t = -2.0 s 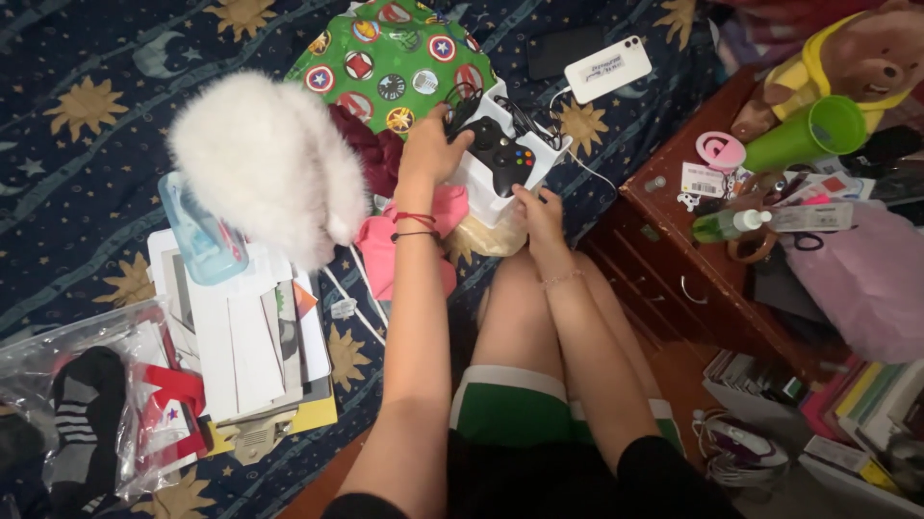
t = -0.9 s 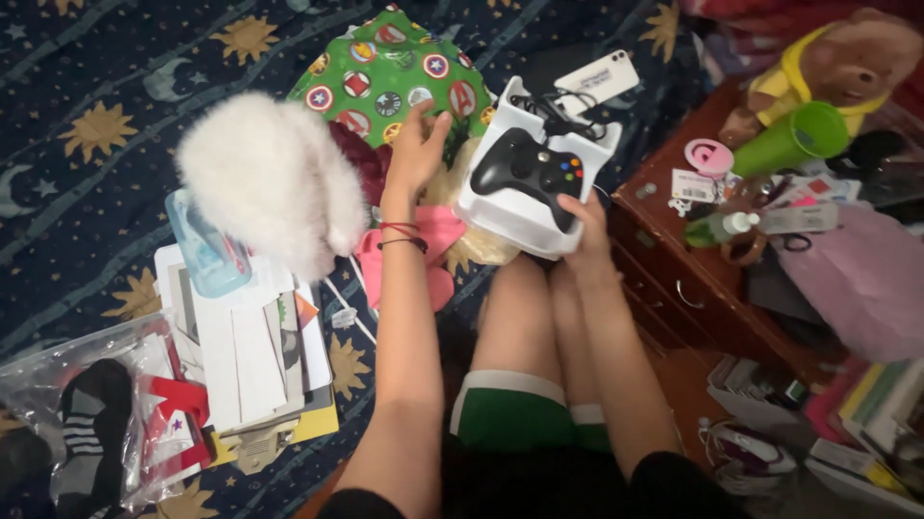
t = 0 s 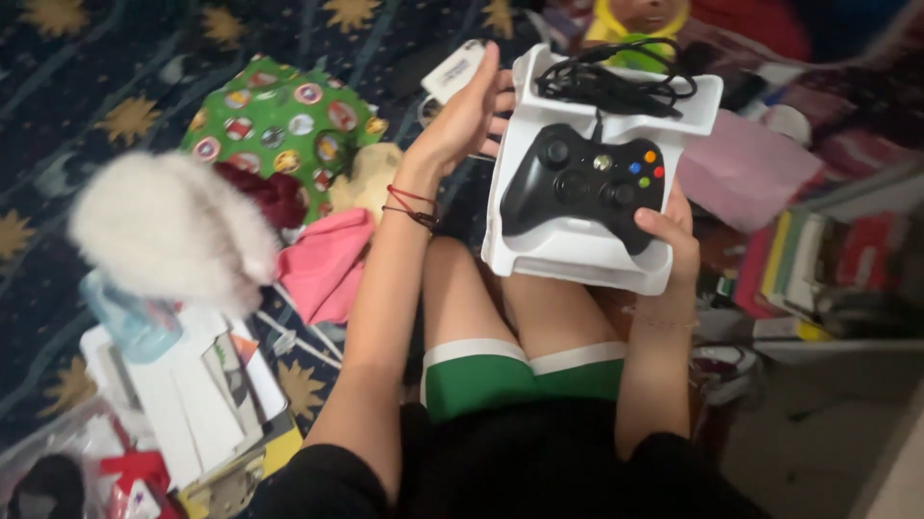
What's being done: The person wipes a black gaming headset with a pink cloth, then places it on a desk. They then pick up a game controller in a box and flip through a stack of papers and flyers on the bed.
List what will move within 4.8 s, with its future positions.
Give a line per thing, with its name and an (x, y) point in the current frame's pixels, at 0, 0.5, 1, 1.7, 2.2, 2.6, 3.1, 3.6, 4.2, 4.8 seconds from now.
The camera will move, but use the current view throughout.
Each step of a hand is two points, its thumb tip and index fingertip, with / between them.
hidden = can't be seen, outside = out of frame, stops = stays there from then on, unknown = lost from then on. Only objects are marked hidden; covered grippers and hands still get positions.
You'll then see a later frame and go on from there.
black game controller in white tray: (592, 173) (770, 178) (825, 201) (898, 234) (877, 208) (851, 192) (715, 162) (598, 144) (473, 140) (430, 154)
left hand: (494, 51)/(543, 90) (702, 160)/(701, 146) (775, 181)/(762, 176) (852, 203)/(835, 207) (832, 181)/(827, 185) (820, 160)/(811, 164) (685, 80)/(677, 84) (528, 79)/(518, 77) (374, 182)/(340, 146) (342, 175)/(335, 170)
right hand: (638, 212)/(638, 151) (788, 222)/(809, 175) (841, 247)/(864, 215) outside (861, 300)/(862, 268) (828, 282)/(836, 249) (734, 241)/(735, 207) (633, 209)/(631, 173) (513, 182)/(514, 151) (474, 188)/(472, 160)

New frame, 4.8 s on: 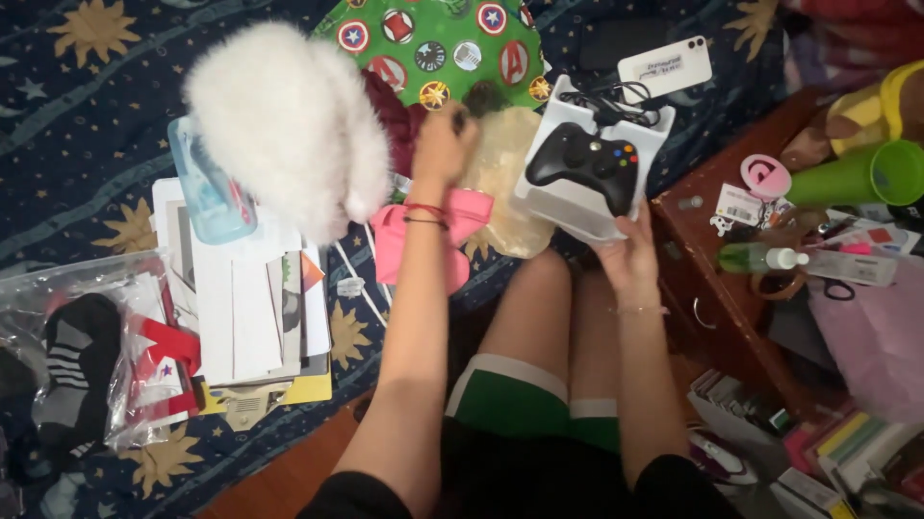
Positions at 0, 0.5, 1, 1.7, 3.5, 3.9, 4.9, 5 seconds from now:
black game controller in white tray: (589, 159) (521, 161) (516, 171) stops
loose coiled black cable: (475, 107) (500, 82) (540, 125) (577, 125) (540, 126) stops
bunch of white envelopes: (238, 310) (238, 310) (238, 310) (238, 310) (238, 310) (238, 310) (259, 287) (251, 294)
left hand: (479, 127)/(472, 116) (464, 91)/(470, 111) (526, 115)/(525, 145) (525, 139)/(547, 141) outside unknown
right hand: (614, 218)/(627, 184) (550, 202)/(553, 180) (583, 172)/(578, 139) (590, 162)/(580, 147) (535, 119)/(540, 92) (338, 204)/(327, 182) (255, 315)/(282, 274) (246, 329)/(269, 290)

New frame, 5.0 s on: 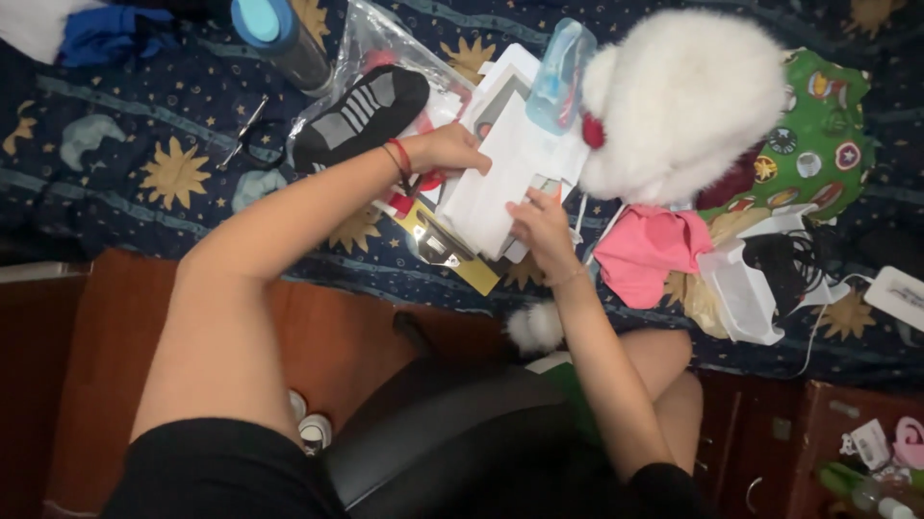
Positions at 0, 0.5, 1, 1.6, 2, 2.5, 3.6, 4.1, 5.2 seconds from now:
bunch of white envelopes: (505, 176) (495, 157) (638, 144) (692, 130) (675, 133) (623, 137) (615, 159) (624, 165) (629, 204)
colorful Bogotá campaign newspaper: hidden hidden (486, 176) (468, 73) (528, 100) (547, 126) (559, 138) (553, 137) (593, 165)
folded newspaper with portrait and yellow box: (498, 193) (498, 193) (498, 193) (498, 193) (498, 193) (498, 193) (498, 193) (498, 193) (501, 167)
left hand: (487, 172)/(481, 164) (503, 161)/(494, 134) (479, 168)/(483, 145) (450, 50)/(447, 40) (502, 107)/(527, 86) (573, 96)/(590, 104) (572, 156)/(586, 121) (574, 131)/(570, 84) (501, 174)/(495, 142)
right hand: (503, 199)/(524, 186) (511, 206)/(523, 188) (645, 200)/(667, 178) (687, 194)/(714, 173) (652, 190)/(686, 156) (625, 190)/(643, 171) (611, 186)/(621, 162) (619, 186)/(641, 163) (595, 210)/(625, 204)

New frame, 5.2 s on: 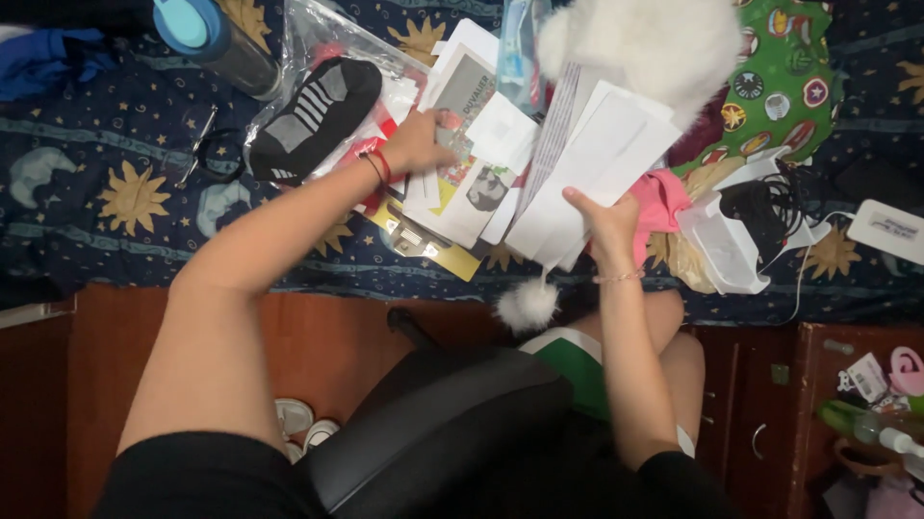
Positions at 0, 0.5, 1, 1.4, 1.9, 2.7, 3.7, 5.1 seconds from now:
bunch of white envelopes: (595, 173) (580, 188) (593, 203) (549, 206) (521, 189) (659, 128) (677, 168) (556, 211)
colorful Bogotá campaign newspaper: (553, 137) (546, 154) (576, 159) (544, 151) (505, 133) (655, 91) (679, 55) (551, 141)
black and pink campaign newspaper: hidden hidden hidden hidden (454, 145) (528, 162) (561, 153) (443, 172)
folded newspaper with portrait and yellow box: (465, 151) (475, 167) (467, 161) (479, 157) hidden hidden (648, 54) hidden
left hand: (463, 159)/(453, 126) (471, 176)/(463, 172) (471, 138)/(460, 143) (482, 157)/(459, 139) (454, 159)/(442, 152) (531, 145)/(522, 131) (565, 103)/(599, 72) (429, 177)/(429, 162)
right hand: (560, 184)/(590, 173) (557, 189)/(579, 182) (577, 201)/(585, 188) (550, 198)/(540, 186) (522, 184)/(514, 177) (594, 180)/(607, 138) (655, 172)/(677, 143) (552, 199)/(569, 193)

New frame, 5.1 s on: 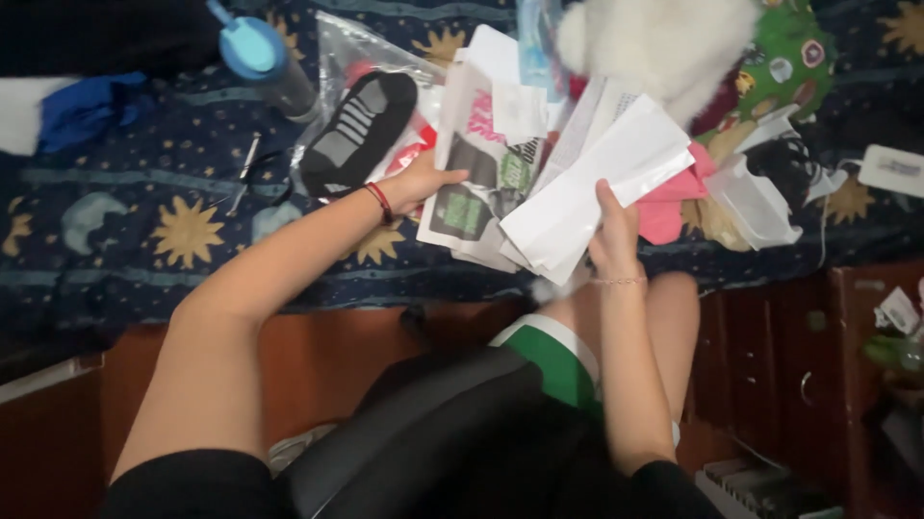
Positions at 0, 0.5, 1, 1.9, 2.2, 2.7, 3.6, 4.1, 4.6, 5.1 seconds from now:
bunch of white envelopes: (598, 187) (549, 178) (574, 174) (603, 219) (608, 259) hidden hidden (645, 221) stops
colorful Bogotá campaign newspaper: (585, 123) (538, 110) (544, 130) (549, 143) (560, 184) (621, 137) (571, 139) (526, 95) (525, 133) (514, 168)
left hand: (472, 172)/(466, 160) (482, 203)/(475, 166) (503, 172)/(486, 111) (544, 116)/(546, 73) (601, 193)/(585, 137) (561, 88)/(567, 74) (464, 138)/(451, 123) (480, 163)/(468, 158) (482, 158)/(470, 159) (460, 154)/(464, 107)
right hand: (595, 175)/(606, 169) (542, 173)/(580, 147) (571, 163)/(620, 145) (590, 151)/(588, 143) (589, 170)/(576, 168) (679, 188)/(684, 165) (664, 178)/(673, 161) (637, 209)/(603, 195) (546, 210)/(564, 190) (555, 232)/(570, 194)

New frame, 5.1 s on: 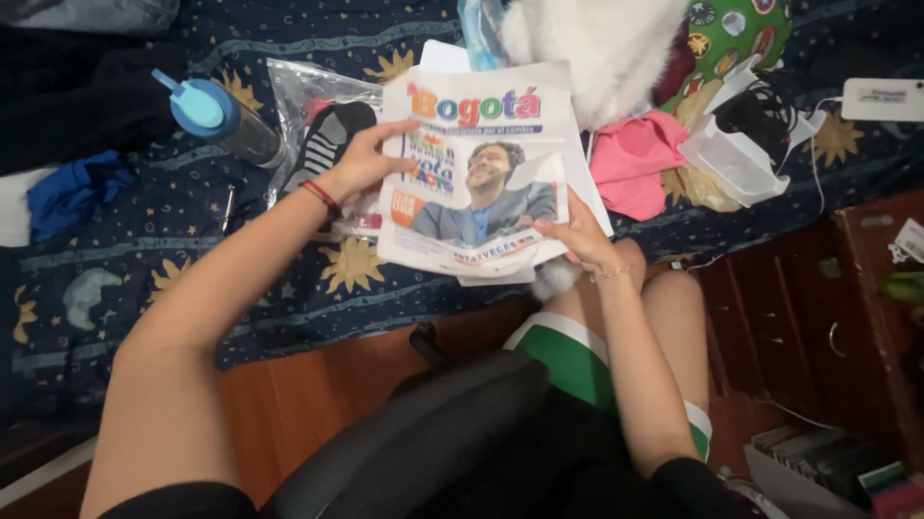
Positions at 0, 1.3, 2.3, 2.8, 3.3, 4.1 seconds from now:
colorful Bogotá campaign newspaper: (476, 170) (405, 73) (429, 141) (348, 8) (385, 3) outside
black and pink campaign newspaper: hidden hidden hidden (457, 150) (445, 108) (471, 133)
folded newspaper with portrait and yellow box: (495, 274) (565, 131) (588, 81) hidden hidden hidden
left hand: (421, 167)/(417, 121) (303, 64)/(265, 20) (360, 96)/(375, 68) (362, 31)/(400, 57) (404, 70)/(396, 36) (393, 60)/outside
right hand: (529, 226)/(537, 185) (589, 157)/(598, 150) (570, 168)/(546, 174) (466, 212)/(472, 225) (505, 192)/(508, 163) (580, 143)/(616, 115)

